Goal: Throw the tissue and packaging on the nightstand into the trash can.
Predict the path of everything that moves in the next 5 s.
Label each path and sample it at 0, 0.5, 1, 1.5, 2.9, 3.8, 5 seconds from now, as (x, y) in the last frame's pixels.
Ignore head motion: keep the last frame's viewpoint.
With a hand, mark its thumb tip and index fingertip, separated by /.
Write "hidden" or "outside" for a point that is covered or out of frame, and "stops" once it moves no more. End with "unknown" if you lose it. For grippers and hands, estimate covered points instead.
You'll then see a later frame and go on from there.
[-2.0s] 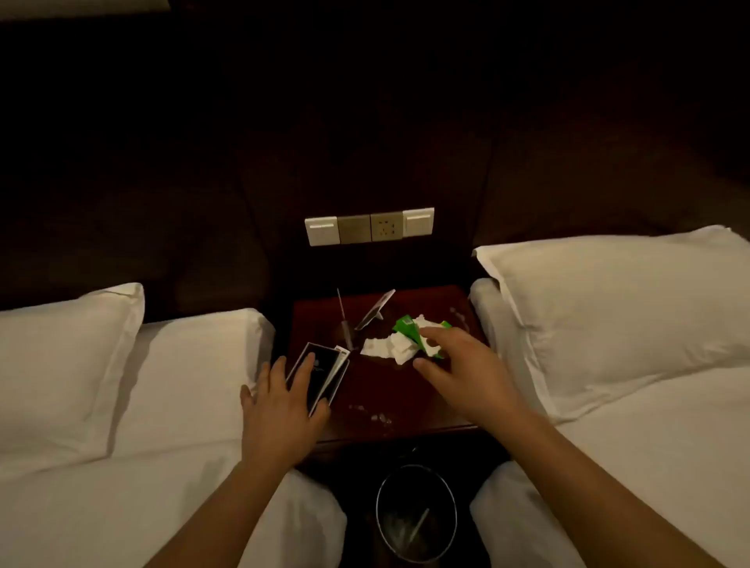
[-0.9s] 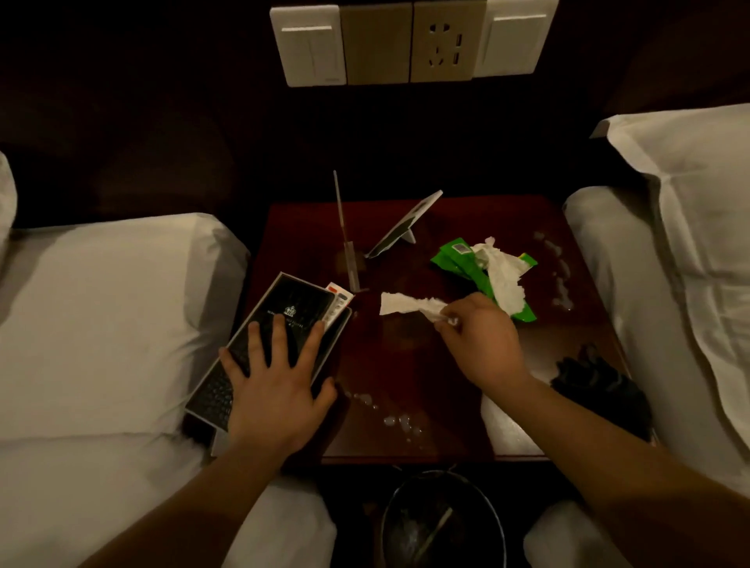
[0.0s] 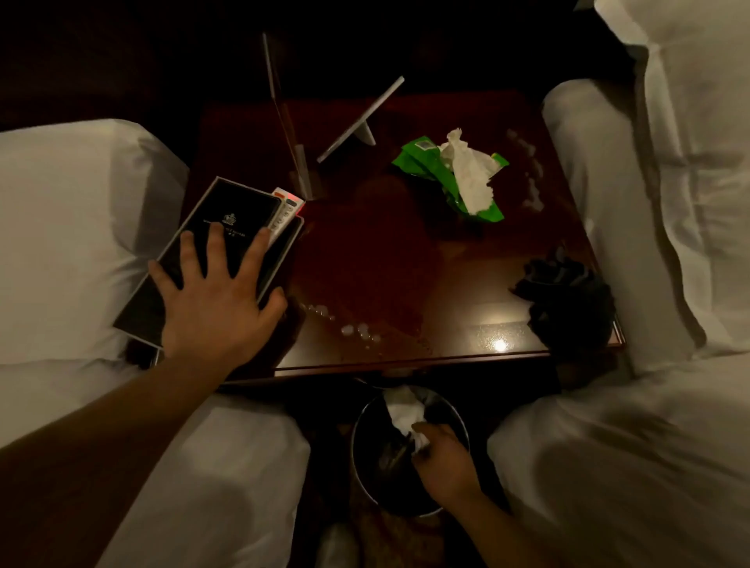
long white tissue: (405, 415) (424, 439) stops
wide white tissue: (472, 174) (472, 174) (480, 182) (496, 187) (419, 437) stops
green plastic wrapper: (432, 167) (432, 167) (444, 166) (428, 207) (428, 207) (404, 213) (420, 421)
right hand: (420, 450)/(410, 427) (478, 226)/(507, 189) (475, 220)/(479, 210) (527, 187)/(521, 193) (460, 275)/(475, 218) (464, 243)/(463, 237) (434, 445)/(434, 422)

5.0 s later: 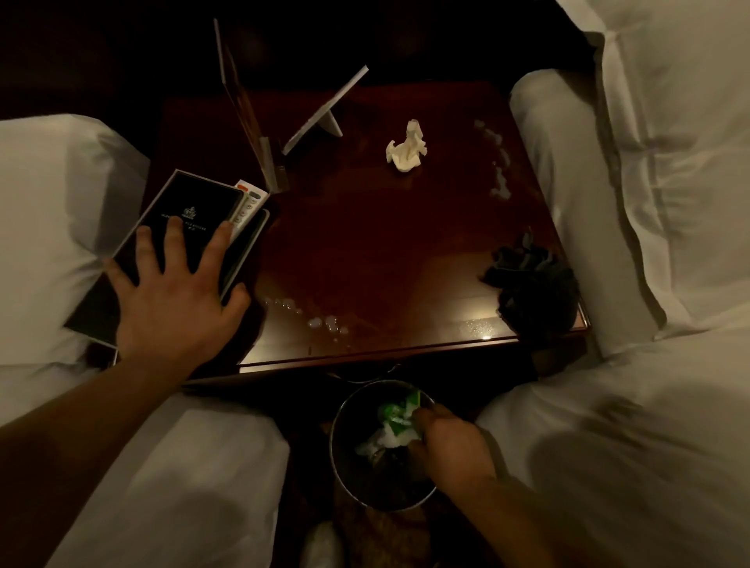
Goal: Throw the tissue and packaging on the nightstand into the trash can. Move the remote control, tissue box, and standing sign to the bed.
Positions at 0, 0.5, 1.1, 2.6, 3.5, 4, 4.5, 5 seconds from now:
small crumpled white tissue: (407, 149) (407, 149) (397, 148) (408, 402) hidden hidden hidden hidden
green plastic wrapper: (400, 415) (373, 438) stops
black tissue box holding a remote control: (169, 263) (169, 263) (169, 263) (169, 263) (169, 263) (185, 265) (181, 270) (139, 289)
green and white standing sign: (325, 111) (325, 111) (325, 111) (325, 111) (325, 111) (322, 110) (336, 136) (335, 141)
left hand: (242, 284)/(219, 224) (241, 282)/(217, 222) (243, 283)/(218, 224) (241, 285)/(218, 225) (230, 281)/(222, 233) (190, 290)/(127, 220) (186, 298)/(127, 263) (159, 325)/(136, 298)
right hand: (410, 437)/(410, 415) (404, 281)/(406, 262) (387, 190)/(402, 146) (408, 419)/(395, 397) (338, 190)/(342, 168) (303, 95)/(321, 120) (343, 140)/(338, 129) (353, 151)/(342, 144)

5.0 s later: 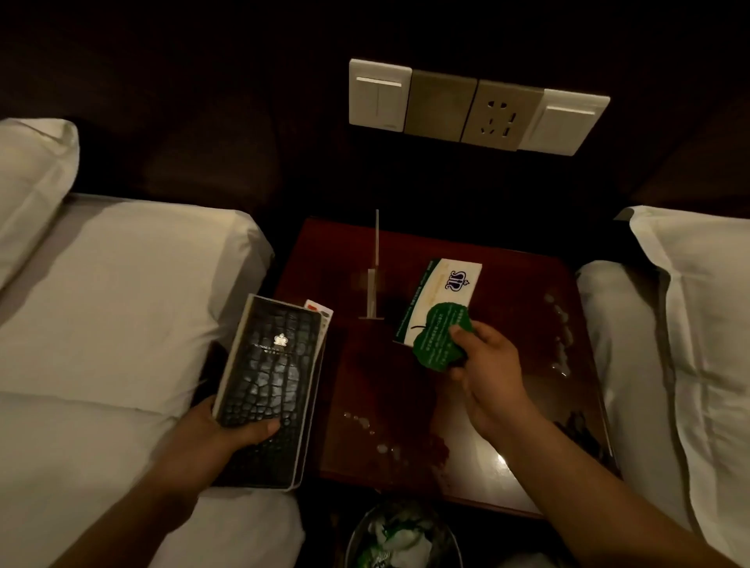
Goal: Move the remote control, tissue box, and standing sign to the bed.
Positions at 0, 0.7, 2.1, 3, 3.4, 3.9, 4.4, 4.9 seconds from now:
black tissue box holding a remote control: (270, 392) (136, 436) hidden hidden hidden hidden hidden hidden
green and white standing sign: (439, 312) (318, 328) outside outside outside outside stops
left hand: (279, 430)/(265, 399) (148, 484)/(142, 450) unknown
right hand: (455, 329)/(447, 320) (343, 347)/(324, 338) outside outside outside outside outside outside

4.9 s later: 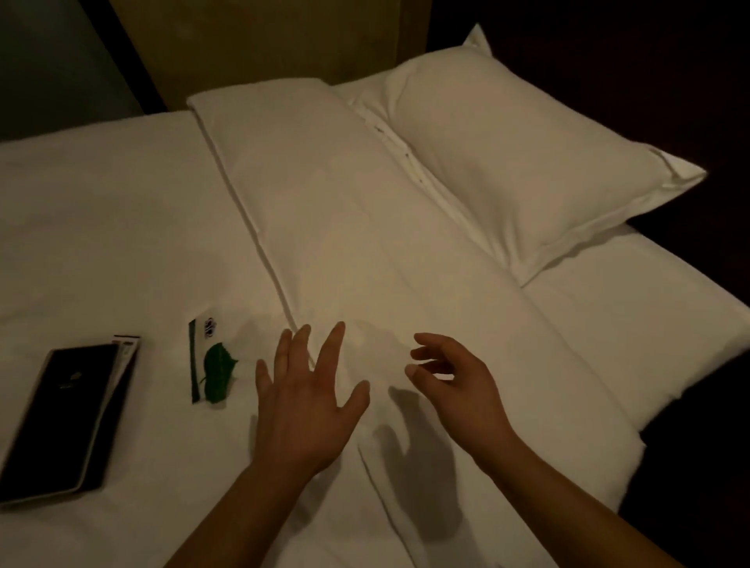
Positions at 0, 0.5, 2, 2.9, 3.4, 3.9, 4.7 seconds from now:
clear acrylic sign with printed card: hidden outside outside outside (670, 411) (345, 432) (166, 430)
left hand: (364, 378)/(336, 319) (488, 435)/(468, 357) outside outside (583, 411)/(594, 404) (320, 455)/(327, 447) (219, 447)/(177, 407)
right hand: (410, 363)/(412, 335) (538, 436)/(548, 403) outside outside (670, 400)/(661, 384) (450, 425)/(437, 397) (350, 390)/(345, 371)

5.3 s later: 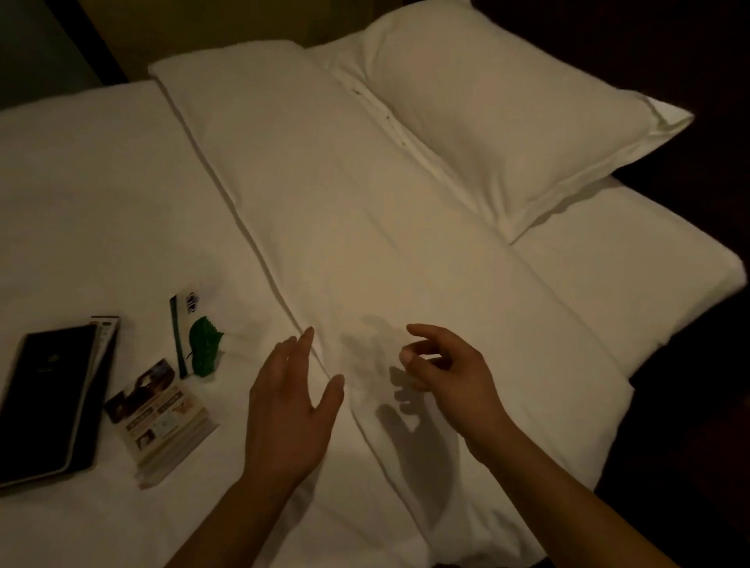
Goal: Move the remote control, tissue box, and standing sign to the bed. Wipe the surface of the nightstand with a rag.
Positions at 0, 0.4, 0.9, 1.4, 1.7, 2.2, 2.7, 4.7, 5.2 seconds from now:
left hand: (336, 376)/(306, 329) (504, 382)/(473, 320) outside/(747, 428) outside outside outside outside unknown
right hand: (407, 351)/(408, 328) (580, 388)/(589, 363) outside outside outside outside outside unknown

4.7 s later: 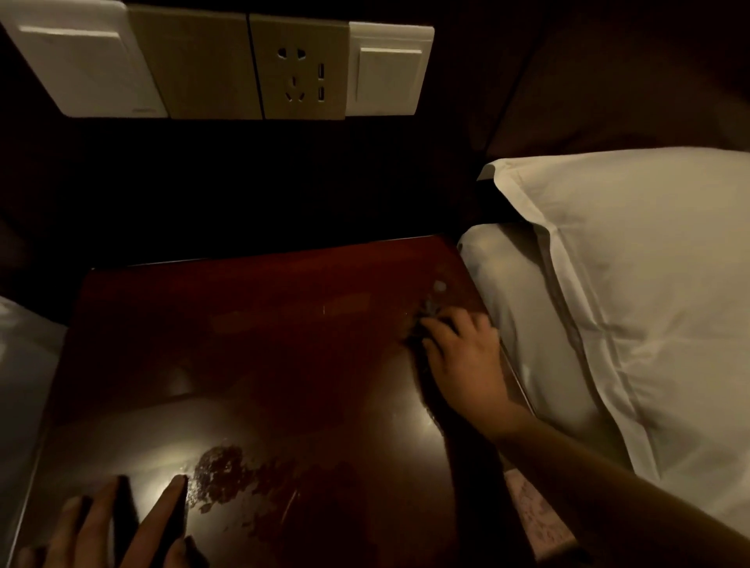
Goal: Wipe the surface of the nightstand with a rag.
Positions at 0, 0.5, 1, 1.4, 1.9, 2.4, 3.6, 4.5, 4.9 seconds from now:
dark rag: hidden (407, 299) (357, 401) (383, 367) (228, 434) (377, 513) (215, 508) (259, 478) hidden

